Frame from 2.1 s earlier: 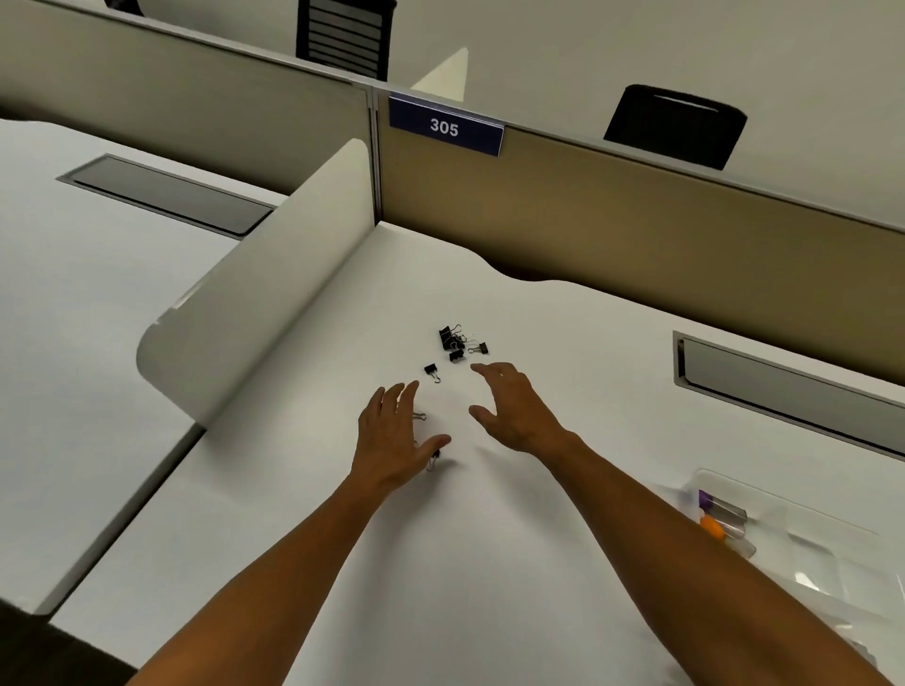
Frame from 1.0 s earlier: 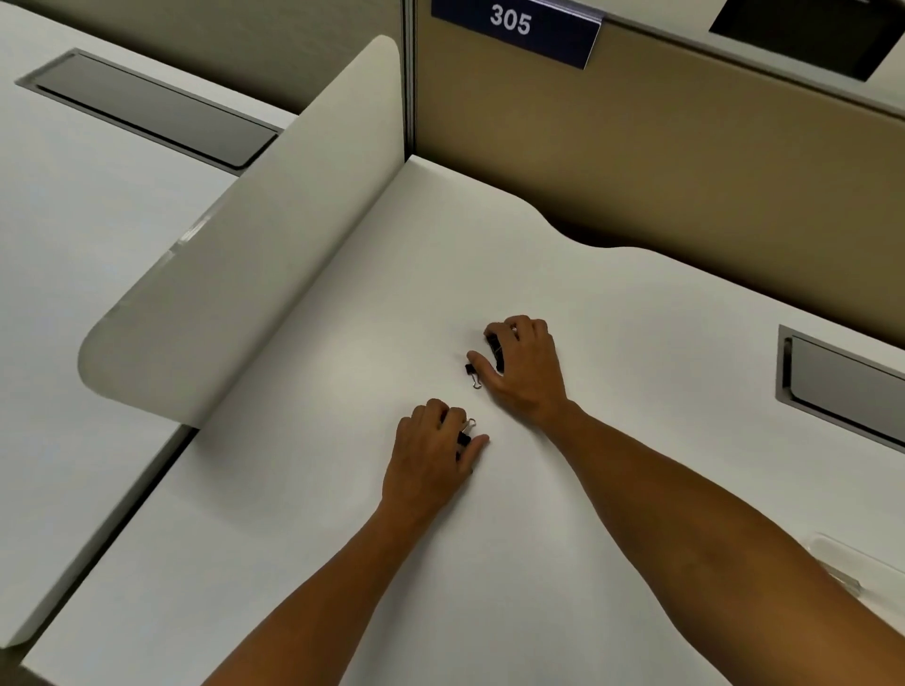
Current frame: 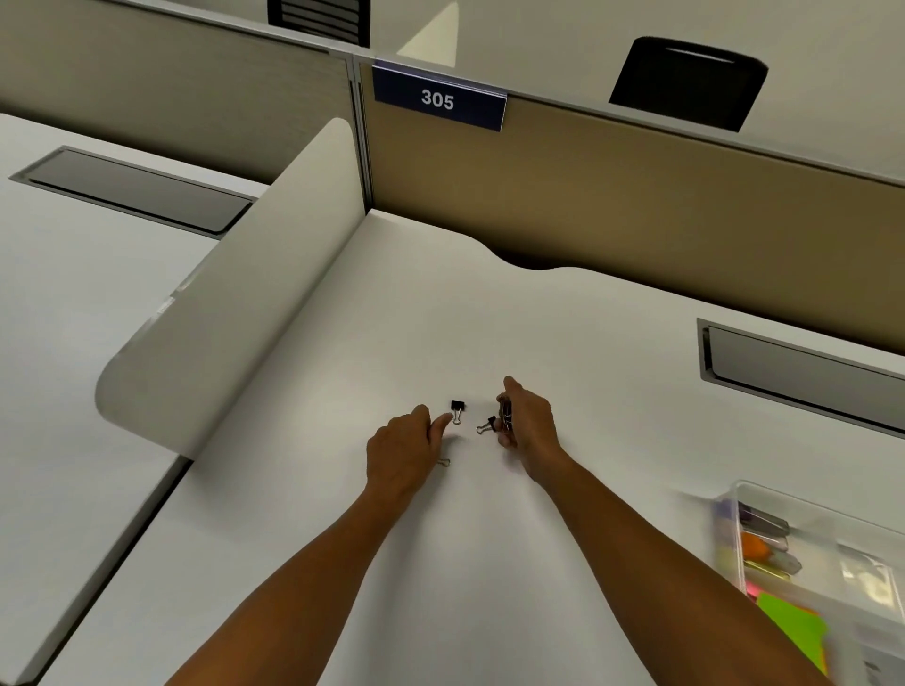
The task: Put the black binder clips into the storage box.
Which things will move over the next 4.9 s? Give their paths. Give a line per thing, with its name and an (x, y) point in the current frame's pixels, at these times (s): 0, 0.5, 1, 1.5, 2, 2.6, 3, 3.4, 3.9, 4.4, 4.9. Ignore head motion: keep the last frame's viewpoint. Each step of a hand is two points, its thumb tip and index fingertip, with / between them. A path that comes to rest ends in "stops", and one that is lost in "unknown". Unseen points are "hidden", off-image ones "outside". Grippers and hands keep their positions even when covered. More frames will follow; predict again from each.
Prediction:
large bunch of black binder clips: (505, 413) (548, 458) (639, 521) (851, 595) outside (876, 575) (862, 569) stops
small bunch of black binder clips: (441, 458) (443, 457) (577, 522) (807, 591) (902, 602) outside hidden hidden hidden hidden hidden
left hand: (444, 411)/(418, 438) (435, 421)/(452, 454) (554, 458)/(595, 486) (769, 512)/(814, 545) (877, 519)/(896, 551) (864, 503)/(857, 536) (879, 511)/(876, 531) (819, 498)/(845, 505) (532, 480)/(568, 469) (447, 479)/(438, 460) (450, 473)/(427, 431)
right hand: (507, 383)/(499, 406) (550, 434)/(527, 438) (660, 496)/(631, 489) (898, 579)/(860, 567) outside outside outside outside (683, 475)/(665, 469) (509, 450)/(515, 414) (451, 439)/(462, 392)

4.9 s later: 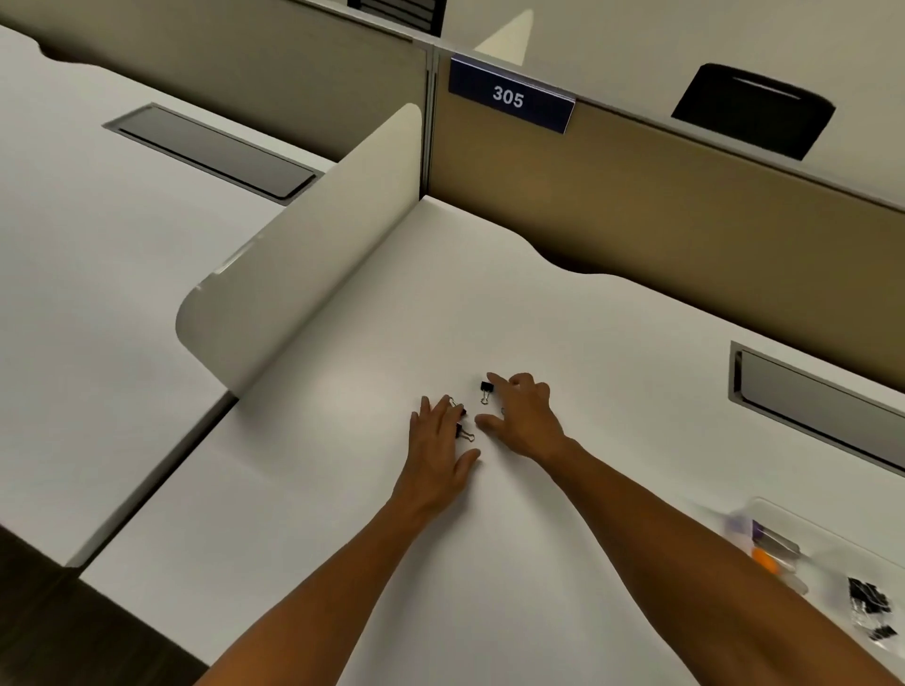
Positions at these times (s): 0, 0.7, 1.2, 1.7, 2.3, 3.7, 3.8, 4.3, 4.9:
three black binder clips: (461, 423) (461, 423) hidden hidden (433, 421) (738, 510) (777, 531) outside hidden
pair of black binder clips: (488, 390) (491, 407) (498, 447) (494, 448) (516, 458) (799, 555) (841, 582) outside hidden
left hand: (473, 447)/(457, 405) (457, 445)/(470, 435) (447, 443)/(463, 429) (461, 420)/(446, 428) (400, 380)/(422, 391) (725, 466)/(788, 473) (768, 483)/(826, 497) (875, 540)/outside (873, 531)/(867, 563)
right hand: (477, 417)/(493, 375) (493, 414)/(488, 409) (510, 437)/(501, 427) (488, 455)/(487, 437) (498, 441)/(499, 433) (860, 562)/(835, 526) outside/(875, 548) outside outside

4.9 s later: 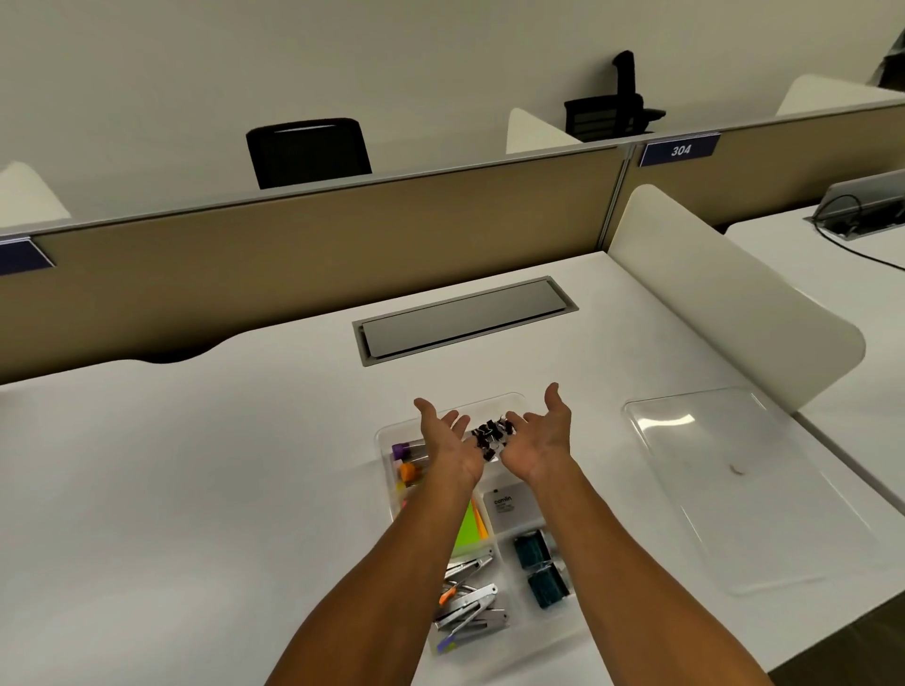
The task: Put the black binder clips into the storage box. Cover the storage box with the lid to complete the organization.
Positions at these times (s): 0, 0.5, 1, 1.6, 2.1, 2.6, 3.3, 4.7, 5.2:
clear plastic lid: (735, 472) (735, 472) (735, 472) (735, 472) (735, 472) (735, 472) (729, 470) (662, 330) (561, 395)
left hand: (424, 399)/(462, 413) (430, 404)/(446, 407) (436, 534)/(442, 510) (463, 572)/(464, 545) (540, 563)/(540, 533) (677, 515)/(653, 479) (744, 519)/(684, 493) (732, 344)/(695, 318) (506, 431)/(456, 375)
right hand: (545, 383)/(518, 412) (548, 397)/(537, 395) (548, 489)/(558, 461) (548, 511)/(560, 473) (581, 512)/(594, 477) (708, 497)/(722, 460) (803, 515)/(832, 488) (707, 471)/(714, 391) (649, 413)/(671, 330)

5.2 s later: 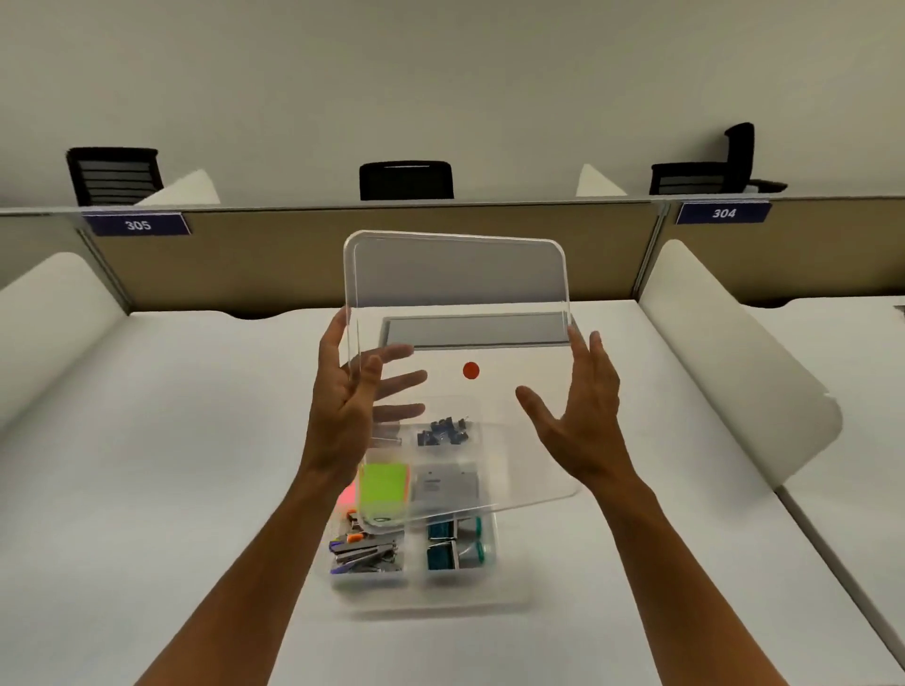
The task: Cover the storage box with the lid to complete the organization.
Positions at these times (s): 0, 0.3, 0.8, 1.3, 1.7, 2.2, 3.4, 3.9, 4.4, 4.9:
clear plastic lid: (467, 371) (414, 419) (409, 469) (413, 467) (414, 470) (408, 472) (415, 474) (420, 482) stops
left hand: (369, 354)/(348, 310) (319, 401)/(312, 377) (329, 448)/(330, 429) (337, 447)/(339, 437) (335, 450)/(336, 443) (326, 517)/(322, 525) (343, 456)/(341, 460) (347, 402)/(346, 420) stops
right hand: (514, 389)/(560, 332) (468, 436)/(507, 390) (452, 485)/(482, 453) (466, 470)/(487, 451) (483, 479)/(491, 471) (490, 531)/(495, 543) (474, 455)/(484, 458) (475, 401)/(480, 417) (474, 396)/(482, 416) (477, 404)/(481, 420)

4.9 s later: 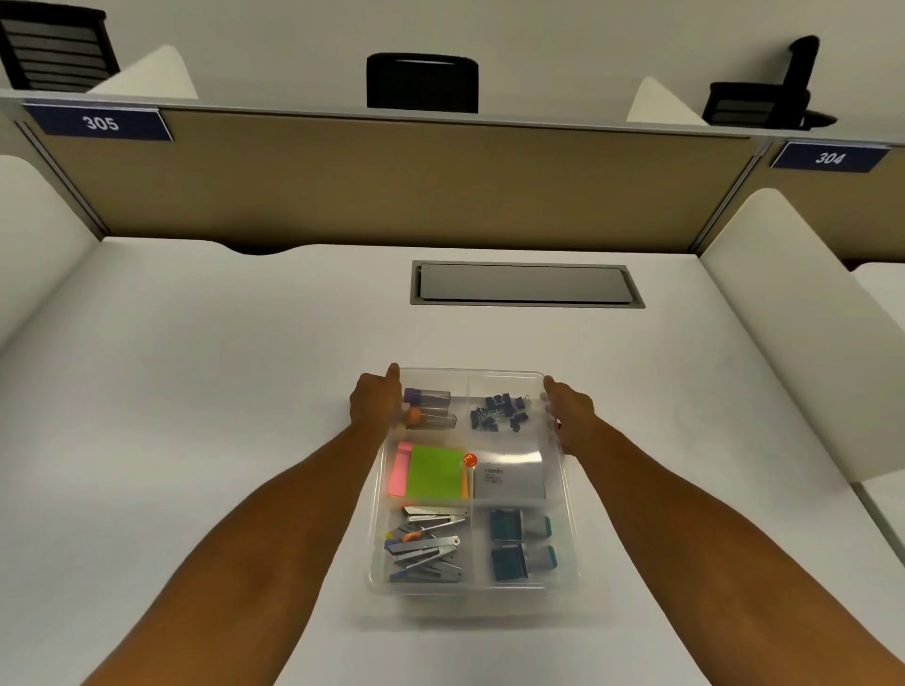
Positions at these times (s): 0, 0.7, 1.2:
left hand: (390, 365)/(390, 389) (391, 392)/(386, 375) (392, 392)/(388, 373)
right hand: (541, 382)/(542, 398) (531, 430)/(537, 377) (530, 426)/(540, 377)

